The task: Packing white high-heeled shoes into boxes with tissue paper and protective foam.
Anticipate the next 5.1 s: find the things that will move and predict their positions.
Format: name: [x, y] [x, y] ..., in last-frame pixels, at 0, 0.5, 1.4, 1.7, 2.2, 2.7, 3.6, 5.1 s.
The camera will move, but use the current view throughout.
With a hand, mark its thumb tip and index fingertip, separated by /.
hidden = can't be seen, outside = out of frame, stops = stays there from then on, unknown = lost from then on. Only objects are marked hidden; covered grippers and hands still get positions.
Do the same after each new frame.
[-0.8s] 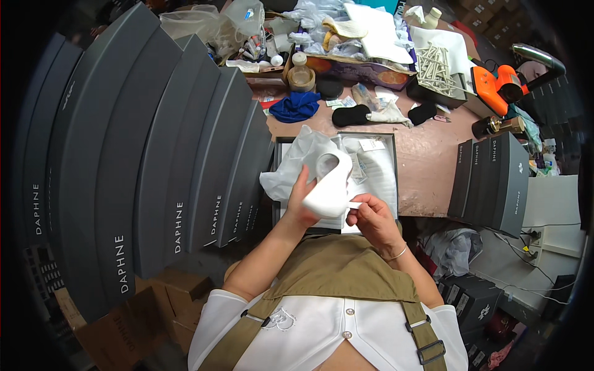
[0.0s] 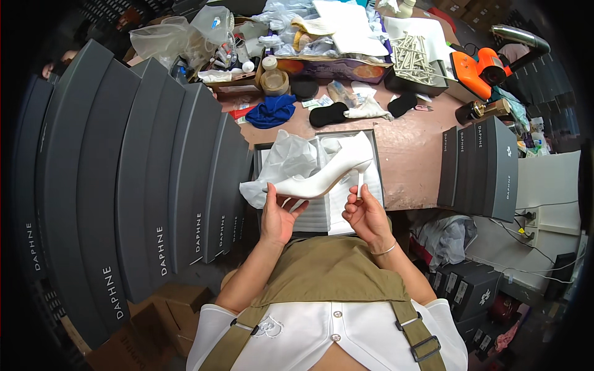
white high-heeled shoe: [323, 176] [319, 193] [276, 183] stops
white shoe wrapped in tissue: hidden hidden hidden hidden [347, 153] [347, 153] [363, 167] [305, 171]
white ribbed foam sheet: [345, 195] [345, 195] [345, 195] [345, 195] [374, 174] [377, 178] [380, 191] [415, 171]
small clear labeled packet: [337, 165] [337, 165] [337, 165] [343, 164] hidden hidden [336, 180] [336, 180]
left hand: [268, 183]/[287, 181] [256, 180]/[282, 172] [322, 185]/[320, 173] [337, 165]/[335, 154] [348, 173]/[351, 158] [359, 198]/[349, 174] [359, 192]/[351, 185] [302, 185]/[313, 177]
right hand: [367, 185]/[353, 188] [366, 201]/[361, 179] [350, 151]/[352, 139] [350, 156]/[352, 147] [360, 187]/[357, 180] [372, 169]/[369, 164] [392, 184]/[391, 177] [350, 233]/[347, 224]

